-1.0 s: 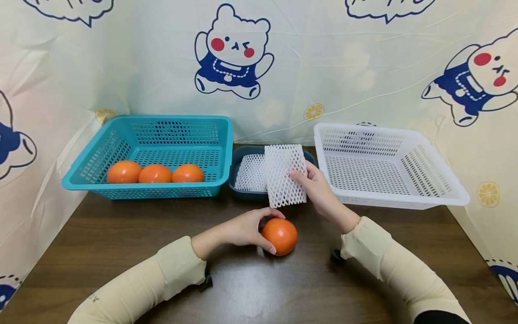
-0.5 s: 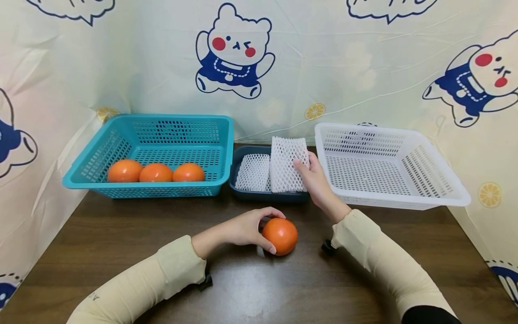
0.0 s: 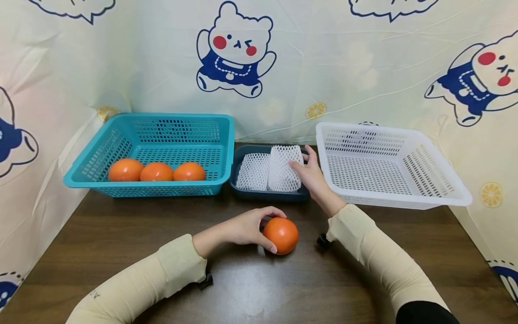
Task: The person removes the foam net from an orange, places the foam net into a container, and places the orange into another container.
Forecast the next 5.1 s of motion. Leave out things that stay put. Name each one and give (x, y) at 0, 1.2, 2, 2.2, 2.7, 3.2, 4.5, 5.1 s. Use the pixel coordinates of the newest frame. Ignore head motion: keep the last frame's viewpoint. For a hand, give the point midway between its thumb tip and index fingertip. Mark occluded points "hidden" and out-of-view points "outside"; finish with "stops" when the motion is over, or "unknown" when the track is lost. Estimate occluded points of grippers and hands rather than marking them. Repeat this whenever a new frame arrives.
orange: (281, 236) (281, 236) (263, 211) (259, 205) (243, 187) (221, 170) (185, 151) (167, 145)
left hand: (273, 232) (273, 232) (255, 206) (252, 199) (234, 181) (210, 164) (174, 145) (159, 138)
right hand: (292, 152) (276, 171) (270, 168) (264, 169) (248, 165) (236, 164) (221, 164) (222, 163)

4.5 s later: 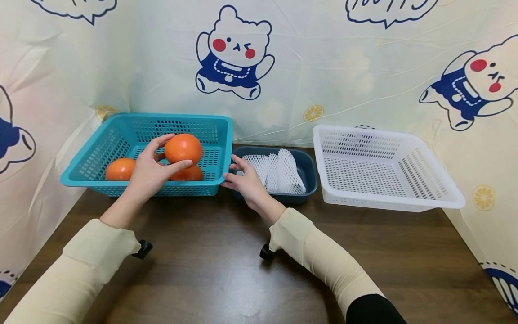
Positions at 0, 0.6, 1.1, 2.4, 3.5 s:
orange: (184, 151) (166, 145) (154, 142) (151, 155) (144, 155)
left hand: (173, 145) (157, 139) (145, 134) (145, 150) (139, 147)

